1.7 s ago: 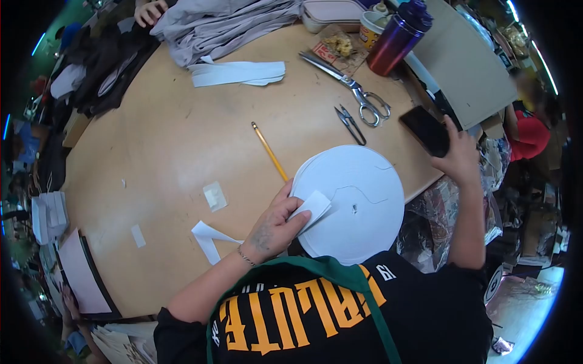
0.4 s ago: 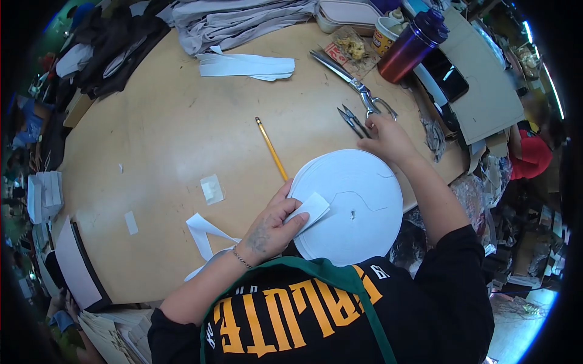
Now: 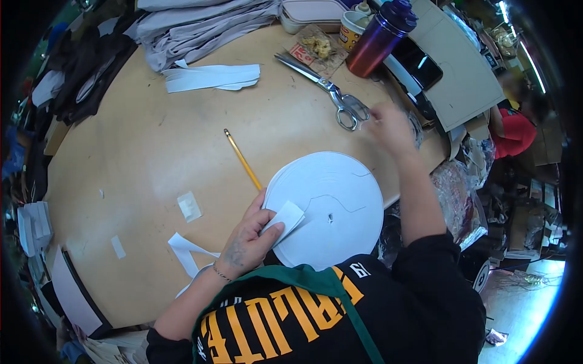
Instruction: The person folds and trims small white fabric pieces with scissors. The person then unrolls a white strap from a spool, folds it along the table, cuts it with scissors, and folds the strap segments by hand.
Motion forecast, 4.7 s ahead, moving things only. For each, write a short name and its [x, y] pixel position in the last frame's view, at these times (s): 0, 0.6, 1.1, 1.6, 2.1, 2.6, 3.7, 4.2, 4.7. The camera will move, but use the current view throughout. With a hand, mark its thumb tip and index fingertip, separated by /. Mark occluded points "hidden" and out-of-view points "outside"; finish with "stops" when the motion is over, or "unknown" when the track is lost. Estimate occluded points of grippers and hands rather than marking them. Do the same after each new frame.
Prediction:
large silver scissors: [330, 88] [329, 88] [301, 79] [176, 110] stops
spool of white strap: [324, 211] [324, 211] [324, 211] [324, 211] [356, 187] [378, 122] stops
white strap: [285, 221] [286, 221] [287, 219] [284, 219] [325, 208] [330, 235] [102, 273] [101, 271] [121, 250]
left hand: [281, 226]/[286, 224] [282, 226]/[287, 225] [281, 225]/[284, 224] [280, 230]/[285, 224] [322, 211]/[323, 209] [314, 252]/[330, 230] [94, 275]/[95, 263] [64, 319]/[56, 314] [80, 310]/[75, 306]
right hand: [374, 123]/[377, 114] [357, 114]/[362, 105] [323, 113]/[322, 110] [273, 115]/[279, 96] [388, 215]/[394, 195] [419, 179]/[428, 150] [118, 277]/[101, 268] [144, 247]/[131, 240] [184, 237]/[161, 208]

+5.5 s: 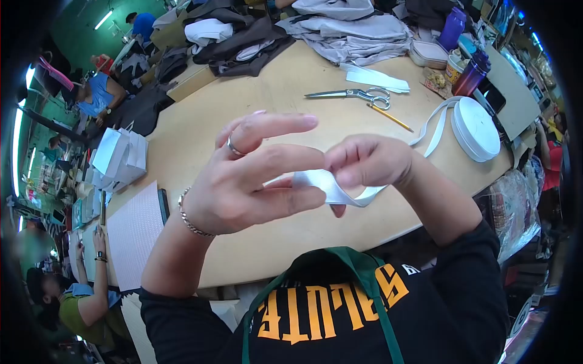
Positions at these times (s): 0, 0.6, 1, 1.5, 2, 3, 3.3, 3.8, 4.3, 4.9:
white strap: [332, 187] [300, 179] [297, 178] [283, 172] [327, 193] [329, 170] [328, 171] [333, 172] [340, 170] [331, 173]
left hand: [300, 197]/[314, 193] [287, 184]/[288, 173] [287, 182]/[287, 174] [225, 164]/[224, 155] [268, 198]/[268, 197] [281, 186]/[279, 189] [281, 186]/[279, 190] [287, 187]/[290, 182] [306, 192]/[312, 181] [285, 186]/[281, 182]
right hand: [337, 176]/[315, 185] [312, 186]/[309, 182] [310, 187]/[306, 180] [325, 185]/[328, 182] [376, 182]/[379, 181] [379, 153]/[384, 154] stops

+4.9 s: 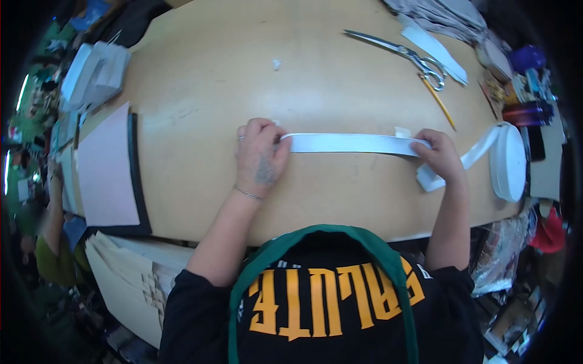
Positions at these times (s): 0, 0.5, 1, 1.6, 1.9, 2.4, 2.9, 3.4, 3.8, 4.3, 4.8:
white strap: [351, 143] [348, 142] [349, 141] [363, 143] [360, 145] [359, 144] [357, 145] [357, 145] [358, 146] [368, 145] [376, 146]
left hand: [285, 141]/[282, 134] [280, 138]/[277, 137] [282, 140]/[276, 138] [275, 145]/[271, 141] [275, 145]/[273, 139] [274, 147]/[272, 143] [274, 146]/[272, 145] [274, 147]/[272, 144] [274, 146]/[272, 144] [276, 150]/[280, 135] [283, 158]/[286, 145]
right hand: [415, 146]/[417, 146] [409, 145]/[412, 143] [411, 142]/[415, 137] [297, 151]/[293, 143] [299, 148]/[292, 139] [303, 151]/[284, 134] [299, 150]/[287, 136] [300, 151]/[285, 135] [301, 152]/[285, 135] [299, 148]/[288, 137] [300, 152]/[305, 138]

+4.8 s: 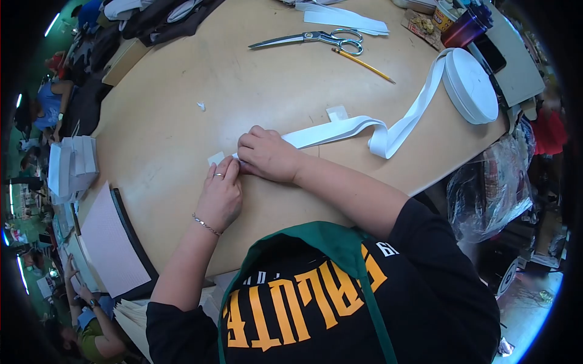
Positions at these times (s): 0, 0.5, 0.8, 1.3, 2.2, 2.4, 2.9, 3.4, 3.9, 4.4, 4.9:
white strap: [314, 136] [300, 138] [296, 135] [289, 140] [277, 144] [295, 137] [284, 143] [284, 142] [278, 144] [273, 147] [317, 129]
left hand: [235, 182]/[234, 169] [236, 186]/[233, 179] [234, 184]/[233, 177] [235, 184]/[234, 183] [235, 184]/[233, 181] [236, 184]/[234, 181] [233, 181]/[233, 174] [235, 170]/[237, 165] [313, 151]/[320, 137] [313, 151]/[319, 141] [312, 152]/[318, 142]
right hand: [248, 171]/[247, 157] [371, 125]/[367, 118] [371, 121]/[357, 115] [348, 131]/[344, 124] [322, 146]/[316, 131] [261, 190]/[255, 153] [315, 176]/[326, 133] [314, 174]/[323, 135] [317, 169]/[326, 135] [350, 47]/[343, 36] [391, 124]/[389, 120]

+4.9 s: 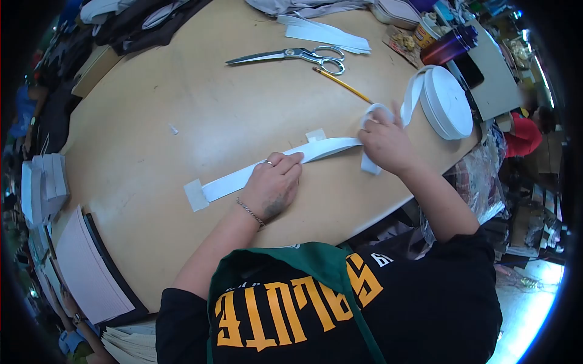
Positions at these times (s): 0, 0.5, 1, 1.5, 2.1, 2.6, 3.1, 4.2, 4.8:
large silver scissors: [293, 55] [293, 55] [293, 55] [403, 88] [353, 233] [347, 225] [338, 211] [333, 211] [337, 207]
white strap: [296, 155] [309, 151] [276, 163] [298, 154] [307, 152] [301, 152] stops
right hand: [370, 148]/[368, 143] [437, 151]/[438, 145] [334, 68]/[330, 63] [391, 123]/[404, 134] [366, 249]/[360, 268] [358, 243]/[357, 260] [337, 232]/[346, 250] [331, 234]/[344, 250] [330, 235]/[345, 250]

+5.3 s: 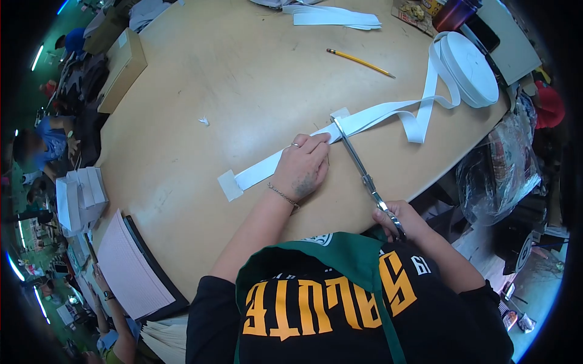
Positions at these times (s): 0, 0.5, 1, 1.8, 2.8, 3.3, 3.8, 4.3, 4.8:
large silver scissors: [368, 182] [368, 183] [416, 47] [399, 45] stops
white strap: [323, 135] [323, 136] [360, 121] [348, 122] [347, 125] [285, 156] stops
left hand: [321, 156]/[327, 149] [321, 157]/[328, 149] [323, 161]/[334, 138] [325, 161]/[329, 142] [318, 160]/[321, 149] [239, 188]/[233, 188] [234, 184]/[231, 190] [229, 182]/[225, 181] [244, 185]/[231, 190]
right hand: [369, 209]/[382, 228] [367, 212]/[382, 227] [410, 74]/[429, 86] [356, 143]/[342, 135] [349, 161]/[335, 141] [345, 155]/[331, 142] [347, 158]/[331, 142] [346, 157]/[326, 145] [347, 159]/[326, 145]

